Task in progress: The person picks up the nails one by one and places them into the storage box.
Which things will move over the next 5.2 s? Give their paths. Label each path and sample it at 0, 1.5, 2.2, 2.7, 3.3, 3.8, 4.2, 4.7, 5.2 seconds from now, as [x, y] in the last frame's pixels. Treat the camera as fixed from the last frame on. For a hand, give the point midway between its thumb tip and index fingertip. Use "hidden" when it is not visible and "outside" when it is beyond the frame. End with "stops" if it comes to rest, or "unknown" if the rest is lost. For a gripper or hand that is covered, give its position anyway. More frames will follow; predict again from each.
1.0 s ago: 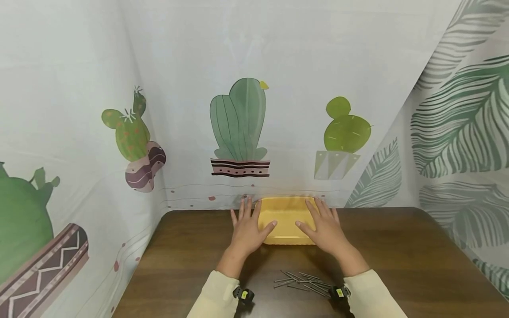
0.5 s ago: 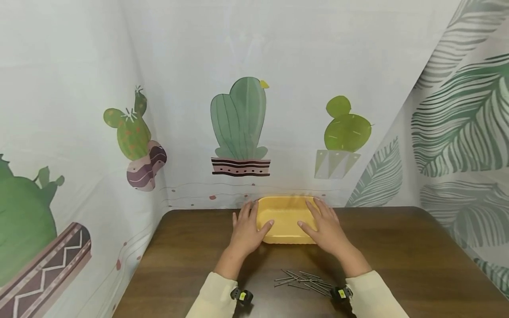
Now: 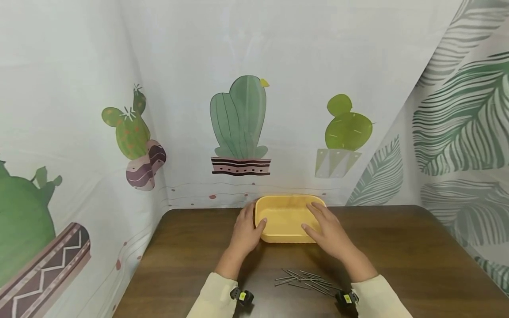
left hand: [261, 211] [257, 219] stops
right hand: [307, 216] [303, 255] [305, 270] [305, 273] [308, 276] [310, 277] stops

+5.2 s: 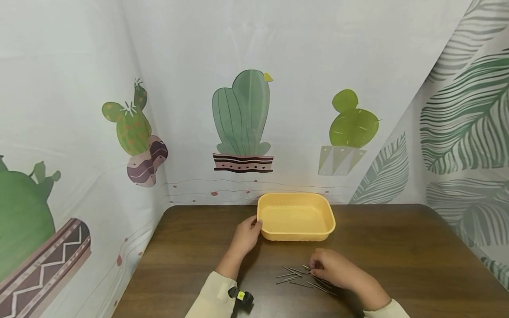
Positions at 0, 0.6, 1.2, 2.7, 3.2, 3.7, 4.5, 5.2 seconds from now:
thin metal nail: [309, 269] [307, 266] [306, 244] [307, 217] hidden hidden hidden hidden
right hand: [314, 274] [312, 267] [310, 248] [311, 221] [309, 216] [307, 216] [308, 221] [309, 232]

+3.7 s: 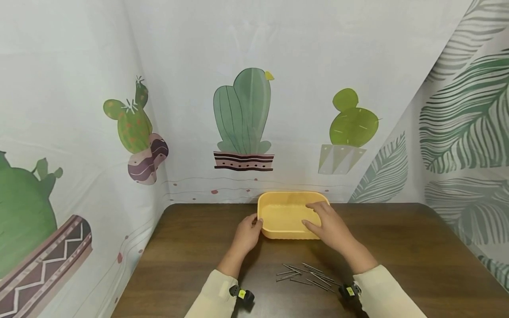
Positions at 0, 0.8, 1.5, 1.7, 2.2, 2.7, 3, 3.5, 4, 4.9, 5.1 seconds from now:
right hand: [307, 215] [308, 220] [308, 230] [308, 236] [305, 248] [307, 265] [306, 269] stops

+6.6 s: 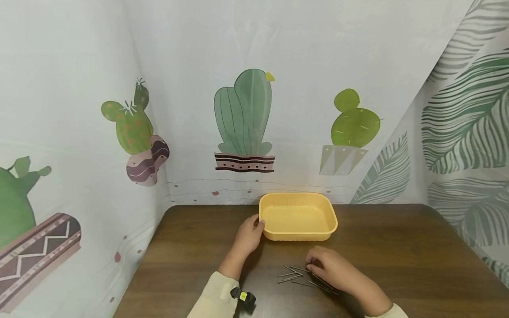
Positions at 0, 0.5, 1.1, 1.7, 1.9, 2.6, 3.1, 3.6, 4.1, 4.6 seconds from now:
thin metal nail: [309, 268] [309, 263] [306, 249] [309, 228] [311, 220] [313, 212] [313, 217] [322, 222] stops
right hand: [310, 268] [309, 266] [307, 250] [311, 229] [313, 222] [316, 211] [316, 206] [316, 205] [315, 210] [314, 215]

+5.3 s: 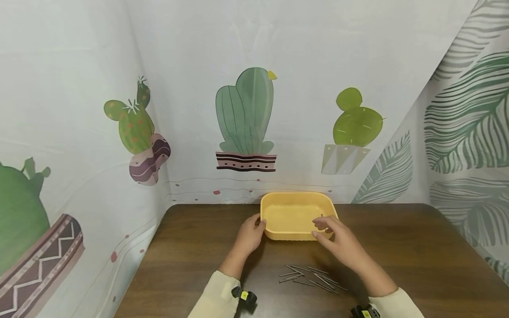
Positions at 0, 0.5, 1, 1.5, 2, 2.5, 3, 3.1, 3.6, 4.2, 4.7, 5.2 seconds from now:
thin metal nail: hidden hidden hidden hidden [317, 272] [317, 272] [316, 271] [316, 271] [317, 272] [316, 268] [315, 261] [315, 250]
right hand: [315, 228] [314, 247] [316, 261] [317, 272] [320, 276] [319, 277] [319, 276] [318, 276] [318, 275] [318, 271] [316, 264] [315, 254]

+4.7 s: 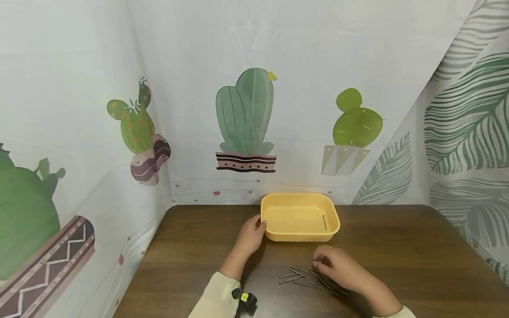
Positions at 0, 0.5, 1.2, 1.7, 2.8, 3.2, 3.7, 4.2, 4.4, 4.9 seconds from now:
thin metal nail: [315, 262] [315, 251] [317, 228] [318, 218] [318, 213] [305, 226] stops
right hand: [316, 265] [315, 255] [318, 230] [317, 219] [317, 212] [314, 207] [314, 211] [314, 214] [315, 216] [316, 225]

